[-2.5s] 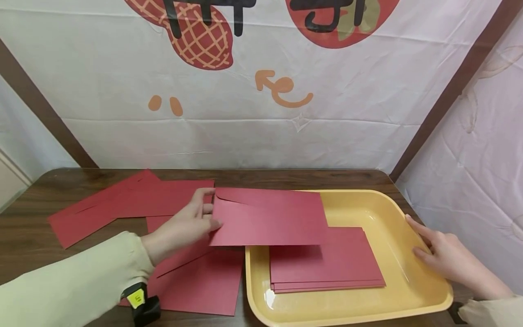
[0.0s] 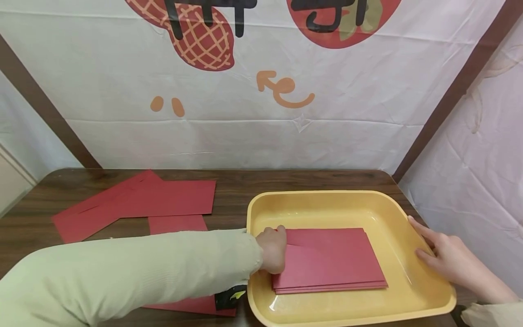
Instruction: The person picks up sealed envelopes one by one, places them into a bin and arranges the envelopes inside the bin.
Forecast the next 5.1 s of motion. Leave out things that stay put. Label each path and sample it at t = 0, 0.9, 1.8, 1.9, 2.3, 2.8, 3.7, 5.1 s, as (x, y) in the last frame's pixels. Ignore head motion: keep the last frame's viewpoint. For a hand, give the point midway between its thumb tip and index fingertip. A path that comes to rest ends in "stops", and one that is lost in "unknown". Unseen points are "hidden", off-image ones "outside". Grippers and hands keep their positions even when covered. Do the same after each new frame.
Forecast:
red paper envelope: (166, 198) (166, 198) (166, 198) (166, 198) (165, 199) (167, 213) (169, 221) (174, 213)
red paper envelope: (110, 206) (110, 206) (110, 206) (110, 206) (110, 206) (101, 212) (90, 217) (94, 224)
left hand: (270, 254) (195, 212) (135, 200) (135, 200) (134, 205) (134, 221) (135, 216) (120, 194)

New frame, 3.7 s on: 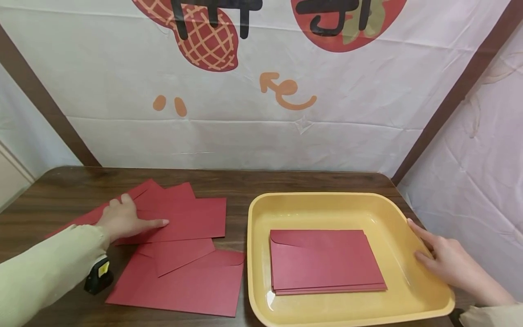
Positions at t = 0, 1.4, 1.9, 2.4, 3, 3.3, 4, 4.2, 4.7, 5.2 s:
red paper envelope: (172, 220) (177, 213) hidden hidden (267, 226) (291, 241) (322, 254) (323, 254) (326, 258) (326, 258)
red paper envelope: (98, 214) (111, 222) stops
left hand: (136, 215) (121, 192) unknown

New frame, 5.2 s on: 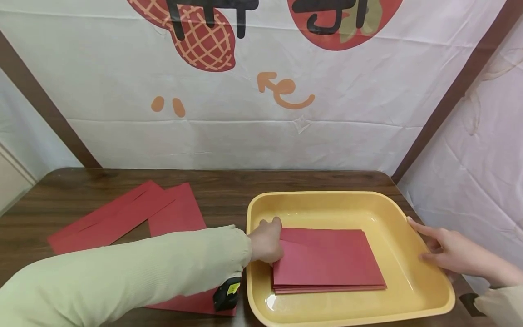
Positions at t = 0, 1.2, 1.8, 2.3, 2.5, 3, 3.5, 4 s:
red paper envelope: (177, 219) (177, 219) (177, 219) (177, 219) (173, 229) (176, 232) stops
red paper envelope: (192, 302) (192, 302) (192, 302) (192, 302) (192, 302) (192, 281) stops
red paper envelope: (110, 223) (110, 223) (110, 223) (110, 223) (110, 223) (108, 223) (105, 231) (100, 234)
left hand: (269, 243) (263, 222) (184, 231) (163, 234) (163, 238) (174, 245) (185, 244) (166, 241)

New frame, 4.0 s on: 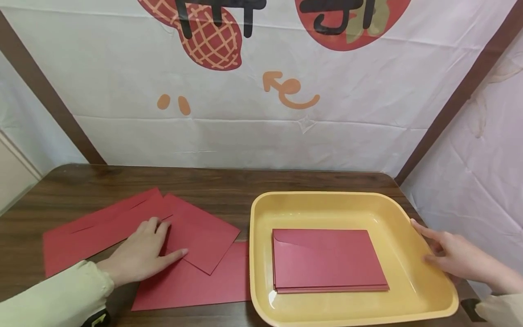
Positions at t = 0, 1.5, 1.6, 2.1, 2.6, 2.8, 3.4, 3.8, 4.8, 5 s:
red paper envelope: (191, 230) (194, 237) (194, 237) (192, 237) (193, 238) (192, 237) (191, 235) (183, 219) (244, 225) (261, 222)
red paper envelope: (106, 230) (95, 221) stops
left hand: (170, 238) (160, 246) (155, 240) (150, 238) (145, 231) (142, 226) (130, 216) (120, 206) (183, 210) (200, 211)

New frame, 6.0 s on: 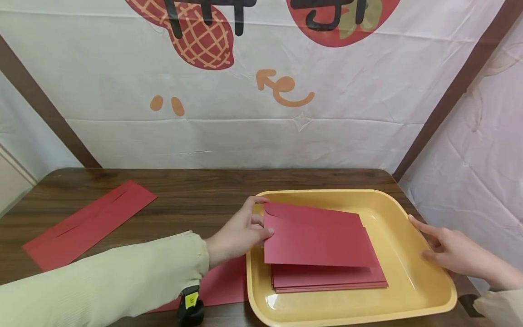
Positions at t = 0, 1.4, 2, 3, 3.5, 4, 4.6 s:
red paper envelope: (315, 237) (325, 256) stops
red paper envelope: (215, 283) (215, 283) (215, 283) (193, 276) (193, 274) (192, 264) (184, 268)
left hand: (260, 214) (269, 240) (267, 234) (188, 248) (174, 258) (164, 251) (141, 253)

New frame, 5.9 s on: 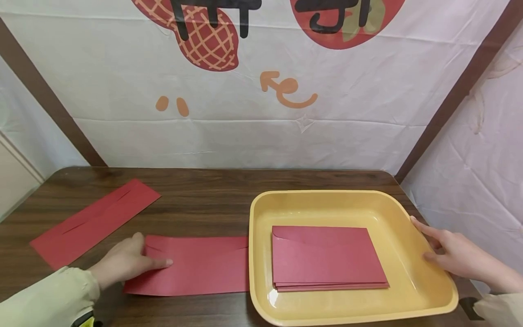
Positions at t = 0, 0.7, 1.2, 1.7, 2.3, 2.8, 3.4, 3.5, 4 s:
red paper envelope: (194, 265) (191, 256) (187, 231) (213, 228) (247, 224) (302, 235) (327, 246) (330, 248) (328, 251)
left hand: (147, 254) (141, 231) (128, 211) unknown

